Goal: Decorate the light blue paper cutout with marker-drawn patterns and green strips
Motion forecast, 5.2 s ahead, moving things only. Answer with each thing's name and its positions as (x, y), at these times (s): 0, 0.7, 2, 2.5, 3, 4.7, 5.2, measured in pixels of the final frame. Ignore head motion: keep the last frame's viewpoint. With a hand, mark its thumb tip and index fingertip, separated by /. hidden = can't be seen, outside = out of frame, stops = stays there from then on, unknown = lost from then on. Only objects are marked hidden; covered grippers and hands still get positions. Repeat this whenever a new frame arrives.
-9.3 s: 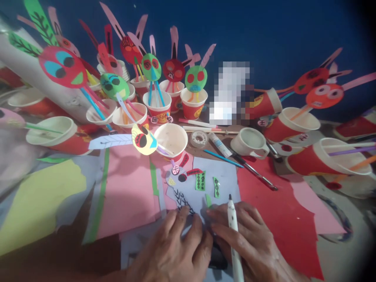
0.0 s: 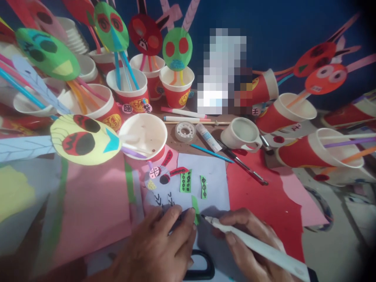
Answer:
left hand: (197, 246)/(198, 229) (196, 249)/(196, 229) (191, 234)/(192, 227) unknown

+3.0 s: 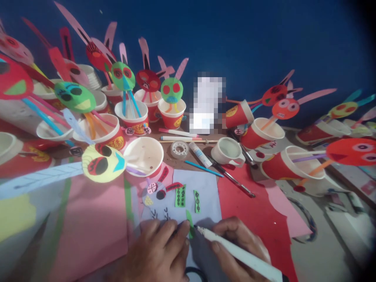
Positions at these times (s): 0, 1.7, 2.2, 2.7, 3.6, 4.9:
white marker with black tip: (238, 252) hidden hidden (239, 252) (242, 261) (241, 266)

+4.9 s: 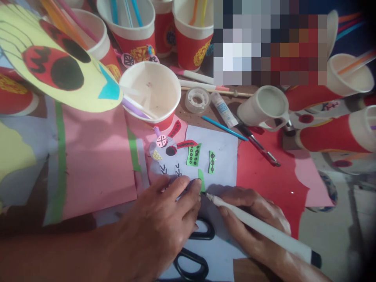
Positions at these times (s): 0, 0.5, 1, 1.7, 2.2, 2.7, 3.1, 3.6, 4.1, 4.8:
white marker with black tip: (260, 227) (260, 227) (255, 224) (256, 226) (264, 214) (258, 211) (258, 221) (254, 219) (254, 217) (256, 216)
right hand: (223, 204)/(226, 206) (223, 205)/(225, 207) (222, 202)/(224, 206) (222, 204)/(225, 209) (231, 195)/(232, 190) (231, 199)/(233, 200) (231, 205)/(234, 210) (228, 204)/(231, 207) (231, 202)/(231, 204) (230, 203)/(233, 202)

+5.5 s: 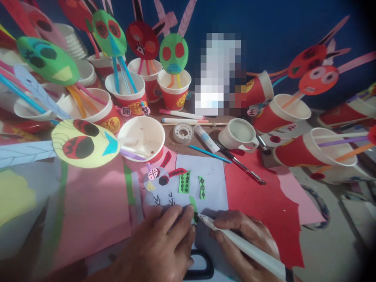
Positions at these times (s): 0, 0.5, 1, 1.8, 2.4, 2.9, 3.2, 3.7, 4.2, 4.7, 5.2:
white marker with black tip: (243, 244) (244, 245) (242, 244) (247, 240) (242, 236) (239, 232) (249, 241) (248, 236) (244, 239) (242, 238) (243, 241)
right hand: (219, 231)/(220, 231) (220, 230)/(222, 230) (218, 228)/(219, 230) (244, 250)/(218, 211) (222, 226)/(222, 222) (222, 229)/(211, 212) (249, 247)/(217, 214) (219, 222)/(216, 221) (217, 225)/(212, 220) (213, 221)/(209, 217) (214, 223)/(210, 221)

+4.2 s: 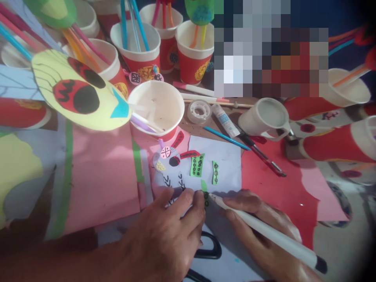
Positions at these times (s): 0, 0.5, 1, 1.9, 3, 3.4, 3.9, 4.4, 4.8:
white marker with black tip: (263, 229) (261, 228) (263, 231) (258, 210) (252, 214) (253, 217) (265, 209) (261, 209) (267, 213)
left hand: (204, 235)/(203, 216) (205, 236)/(204, 216) (207, 235)/(204, 216) (203, 230)/(203, 212) (205, 228)/(202, 211) (206, 231)/(202, 211) (203, 227)/(200, 211) unknown
right hand: (231, 211)/(226, 206) (227, 207)/(222, 203) (228, 209)/(224, 207) (233, 204)/(236, 196) (231, 208)/(228, 199) (229, 208)/(229, 204) (242, 200)/(238, 191) (239, 200)/(239, 195) (240, 203)/(242, 194)

